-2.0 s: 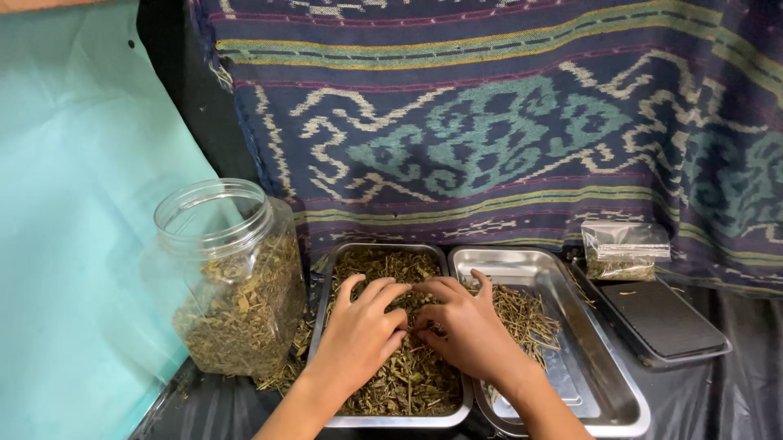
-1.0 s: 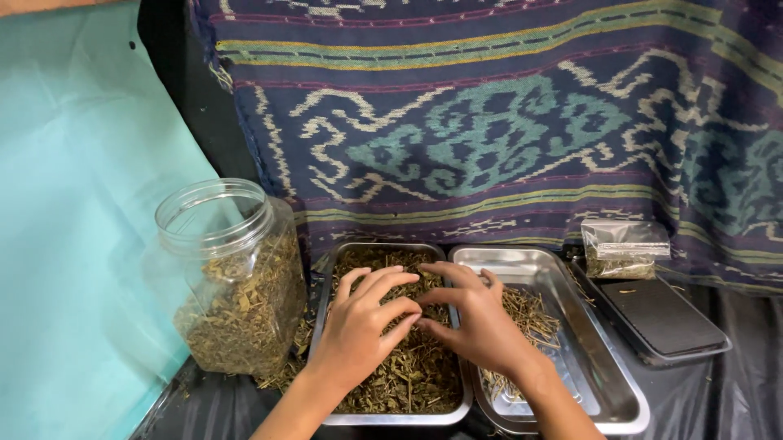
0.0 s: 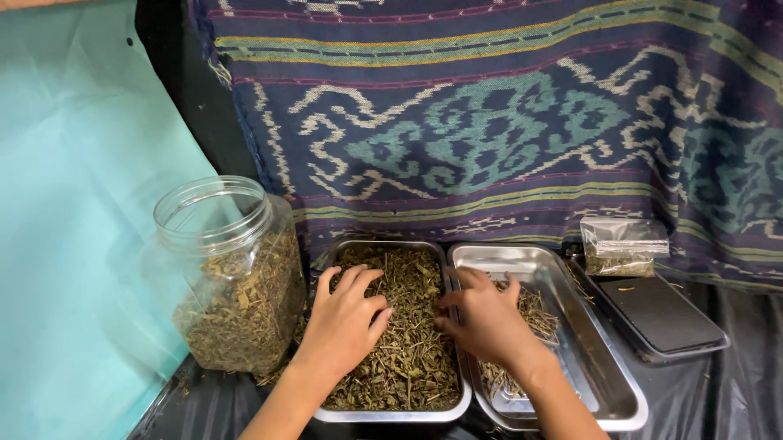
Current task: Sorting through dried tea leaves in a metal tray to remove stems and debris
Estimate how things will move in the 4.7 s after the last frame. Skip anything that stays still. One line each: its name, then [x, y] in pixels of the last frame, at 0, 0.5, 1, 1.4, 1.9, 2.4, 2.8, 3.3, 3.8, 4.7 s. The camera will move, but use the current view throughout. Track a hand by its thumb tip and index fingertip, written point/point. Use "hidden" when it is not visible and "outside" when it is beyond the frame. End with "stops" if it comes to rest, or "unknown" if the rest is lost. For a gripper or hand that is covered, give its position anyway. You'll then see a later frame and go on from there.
small dried tea leaf: hidden hidden hidden hidden [408, 301] [394, 288] [301, 210] hidden hidden hidden
left hand: [391, 311]/[383, 312] [389, 312]/[384, 310] [391, 313]/[387, 311] [394, 314]/[390, 311] [402, 309]/[399, 290] [389, 295]/[391, 284] [295, 215]/[291, 217] [201, 193]/[210, 198] [394, 287]/[398, 277] [383, 314]/[383, 309]
right hand: [435, 326]/[436, 312] [445, 303]/[447, 297] [435, 312]/[426, 303] [431, 315]/[425, 304] [415, 306]/[413, 300] [409, 319]/[407, 308] [413, 323]/[409, 315] [413, 323]/[407, 315] [419, 322]/[410, 313] [407, 351]/[413, 340]

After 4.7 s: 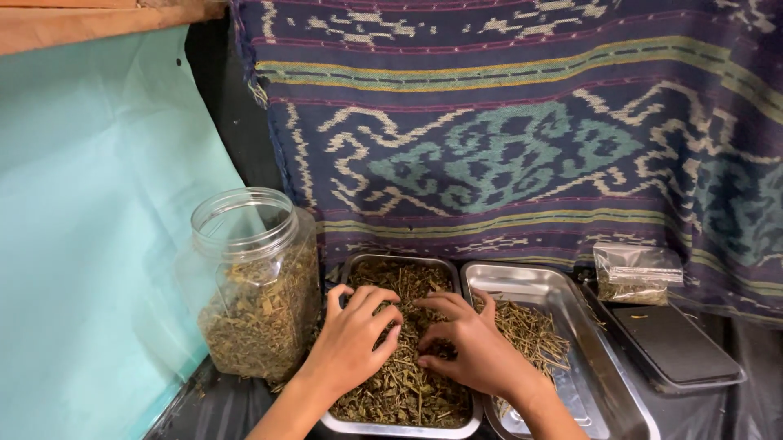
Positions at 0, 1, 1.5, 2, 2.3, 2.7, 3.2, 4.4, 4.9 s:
small dried tea leaf: hidden [417, 335] [414, 335] [383, 290] [268, 209] hidden hidden hidden hidden
thin dried tea stem: hidden hidden hidden hidden hidden hidden hidden [419, 332] [494, 317]
left hand: [397, 329]/[397, 325] [420, 353]/[413, 328] [413, 340]/[411, 330] [378, 294]/[381, 280] [263, 215]/[264, 220] [356, 246]/[355, 242] [407, 331]/[403, 335] [416, 338]/[411, 333] [388, 322]/[390, 321]
right hand: [419, 368]/[425, 356] [418, 343]/[421, 338] [416, 340]/[421, 341] [423, 340]/[425, 335] [423, 343]/[422, 334] [430, 332]/[427, 327] [433, 329]/[432, 324] [422, 340]/[424, 336] [501, 311]/[505, 315]

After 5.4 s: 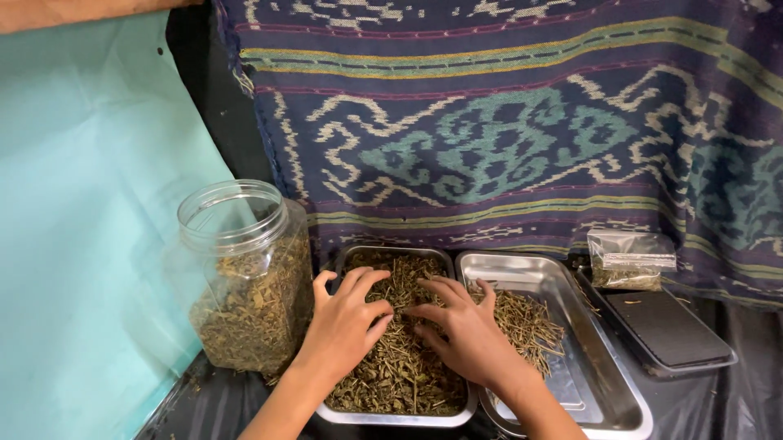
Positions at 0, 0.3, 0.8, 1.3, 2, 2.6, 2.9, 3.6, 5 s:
thin dried tea stem: hidden hidden hidden [410, 322] [483, 289] hidden hidden hidden hidden
left hand: [389, 319]/[387, 317] [391, 320]/[390, 321] [403, 320]/[397, 308] [401, 324]/[399, 320] [390, 316]/[395, 309] [393, 318]/[396, 314] [397, 326]/[397, 323] [408, 329]/[406, 324] [403, 324]/[403, 320]
right hand: [417, 331]/[407, 313] [412, 333]/[408, 325] [425, 324]/[423, 317] [417, 331]/[417, 323] [486, 297]/[485, 294] [442, 328]/[440, 315] [424, 344]/[414, 328] [422, 334]/[423, 327] [453, 314]/[448, 306]

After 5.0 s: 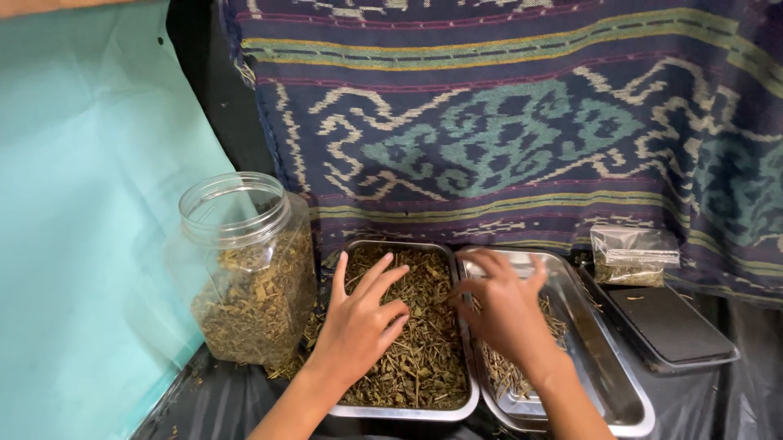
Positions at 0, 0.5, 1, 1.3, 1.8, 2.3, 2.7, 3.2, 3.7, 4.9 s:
left hand: [406, 318]/[406, 314] [402, 317]/[400, 317] [410, 327]/[410, 316] [403, 321]/[403, 314] [400, 317]/[398, 314] [401, 317]/[399, 316] [401, 319]/[399, 317] [419, 333]/[426, 302] [420, 314]/[423, 308] [389, 286]/[391, 271]
right hand: [456, 309]/[451, 300] [422, 336]/[422, 326] [420, 331]/[424, 328] [436, 315]/[438, 312] [450, 320]/[457, 315] [441, 321]/[438, 318] [447, 317]/[440, 321] [423, 320]/[422, 316] [425, 314]/[418, 313] [435, 320]/[431, 311]

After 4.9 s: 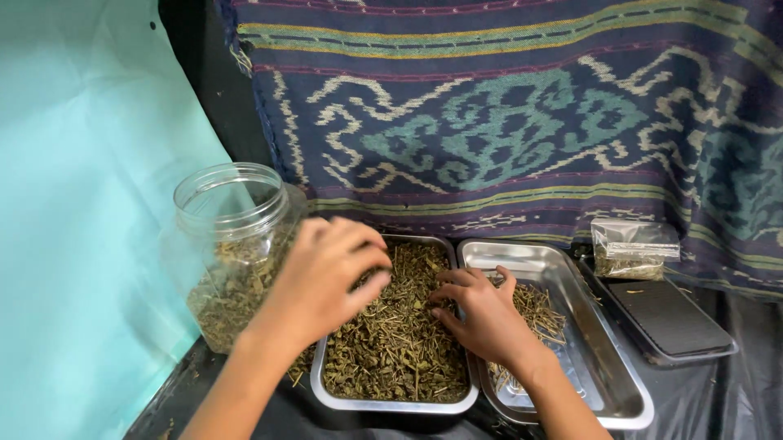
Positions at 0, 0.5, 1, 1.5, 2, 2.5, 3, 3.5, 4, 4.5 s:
small dried tea leaf: hidden hidden hidden hidden hidden [408, 283] [250, 182] hidden hidden hidden
left hand: [389, 279]/[390, 264] [371, 380]/[383, 314] [415, 313]/[408, 301] [391, 297]/[396, 294] [410, 316]/[412, 292] [405, 287]/[407, 279] [241, 192]/[247, 195] [408, 313]/[395, 279] [395, 319]/[389, 313] [396, 303]/[395, 294]
right hand: [434, 313]/[431, 305] [432, 315]/[432, 305] [430, 316]/[430, 307] [427, 314]/[425, 305] [423, 314]/[424, 310] [426, 311]/[426, 307] [423, 315]/[423, 310] [433, 306]/[431, 299] [432, 314]/[431, 312] [422, 343]/[429, 321]

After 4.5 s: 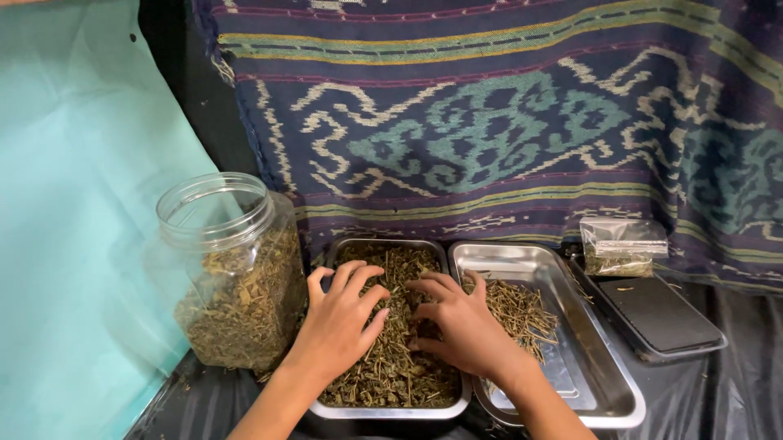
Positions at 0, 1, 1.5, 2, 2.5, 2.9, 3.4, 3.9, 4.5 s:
left hand: [385, 310]/[385, 300] [390, 315]/[390, 306] [404, 321]/[400, 315] [390, 312]/[389, 311] [390, 310]/[386, 312] [394, 310]/[392, 306] [404, 313]/[402, 308] [394, 311]/[394, 307] [393, 312]/[393, 310]
right hand: [412, 348]/[420, 326] [418, 328]/[422, 320] [415, 322]/[418, 318] [417, 336]/[415, 317] [456, 295]/[456, 287] [461, 291]/[462, 280] [407, 321]/[411, 313] [438, 303]/[439, 302] [416, 325]/[414, 315]

